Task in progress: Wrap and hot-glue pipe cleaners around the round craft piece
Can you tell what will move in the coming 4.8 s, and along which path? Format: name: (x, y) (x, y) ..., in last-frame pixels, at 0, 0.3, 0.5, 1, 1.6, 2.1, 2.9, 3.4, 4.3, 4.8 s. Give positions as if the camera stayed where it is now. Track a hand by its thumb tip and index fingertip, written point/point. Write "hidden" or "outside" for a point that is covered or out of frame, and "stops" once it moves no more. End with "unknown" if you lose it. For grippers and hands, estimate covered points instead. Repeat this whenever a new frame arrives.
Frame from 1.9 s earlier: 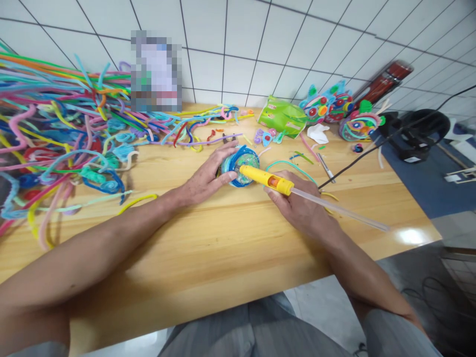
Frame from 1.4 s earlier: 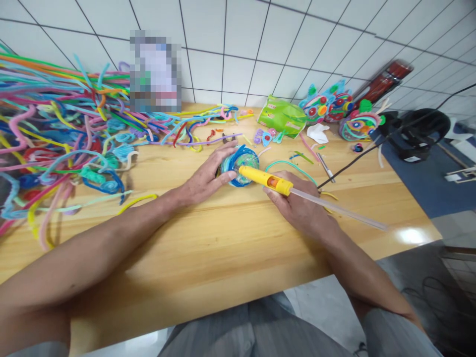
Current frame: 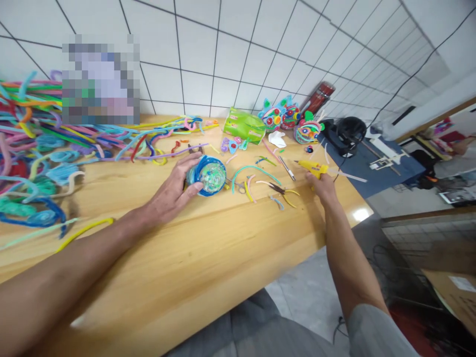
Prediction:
left hand: (201, 189)/(201, 160) (202, 188)/(201, 158) (202, 186)/(202, 157) (204, 187)/(204, 160) (201, 184)/(205, 161) (203, 182)/(206, 162) (204, 185)/(208, 166) (202, 186)/(211, 178) (202, 186)/(211, 176) (203, 190)/(214, 173)
right hand: (306, 173)/(307, 176) (310, 181)/(317, 186) (292, 182)/(294, 180) (195, 166)/(205, 165) (209, 166)/(214, 170) (209, 169)/(214, 170) (207, 171)/(215, 168) (210, 169)/(217, 164) (212, 168)/(216, 161) (212, 169)/(215, 161)

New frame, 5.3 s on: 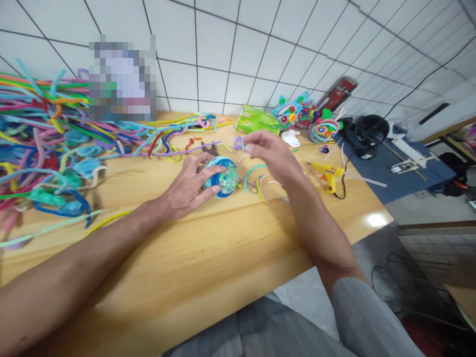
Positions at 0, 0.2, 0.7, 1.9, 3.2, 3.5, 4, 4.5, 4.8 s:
small metal scissors: (251, 185) (251, 185) (251, 185) (256, 184) (226, 186) (229, 186) (231, 186) stops
right hand: (241, 148)/(246, 144) (281, 132)/(279, 143) (293, 188)/(293, 188) (264, 187)/(264, 189) (238, 189)/(225, 183) (239, 188)/(223, 183) (239, 188)/(225, 184) (240, 190)/(225, 186) (239, 190)/(222, 186)

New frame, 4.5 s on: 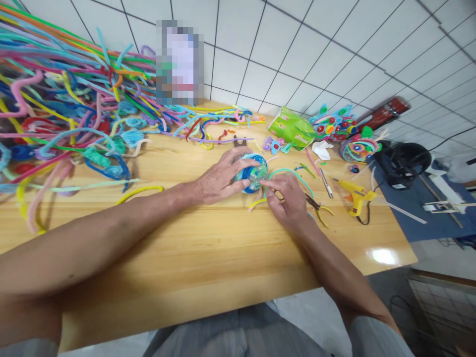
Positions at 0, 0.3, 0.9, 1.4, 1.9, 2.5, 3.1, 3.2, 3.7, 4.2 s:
small metal scissors: (269, 186) (267, 188) (267, 189) (270, 186) (269, 185) (268, 184) (271, 184) (272, 183) (276, 186) (278, 182)
right hand: (269, 191)/(257, 183) (267, 191)/(254, 183) (267, 190)/(254, 183) (271, 188)/(259, 182) (271, 185)/(260, 182) (269, 186)/(257, 182) (272, 186)/(259, 180) (272, 187)/(259, 180) (276, 186)/(265, 184) (276, 183)/(268, 179)

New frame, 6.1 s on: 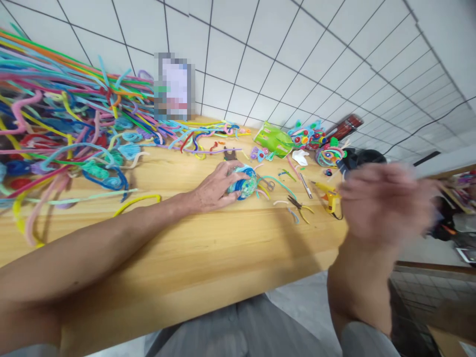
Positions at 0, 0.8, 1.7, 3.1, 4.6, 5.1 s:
left hand: (238, 193)/(249, 180) (238, 195)/(251, 179) (241, 189)/(242, 167) (241, 191)/(245, 172) stops
right hand: (321, 186)/(305, 180) (246, 191)/(248, 176) (238, 199)/(241, 180) (261, 187)/(259, 181) (247, 193)/(252, 199) (247, 195)/(252, 201)

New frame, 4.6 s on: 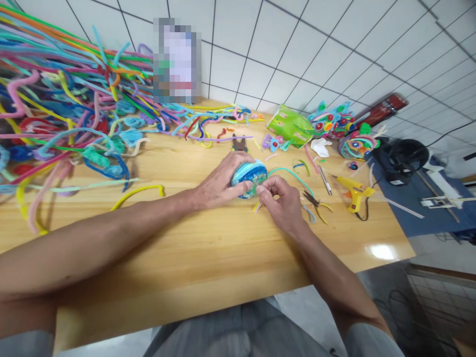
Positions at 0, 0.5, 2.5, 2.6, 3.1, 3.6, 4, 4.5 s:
yellow hot glue gun: (355, 191) (355, 191) (354, 190) (354, 188) (321, 183) (299, 187) (294, 189) (294, 190)
right hand: (257, 188)/(262, 194) (257, 189)/(262, 197) (345, 193)/(349, 196) (345, 192)/(350, 194) (305, 189)/(310, 188) (287, 194)/(284, 195) stops

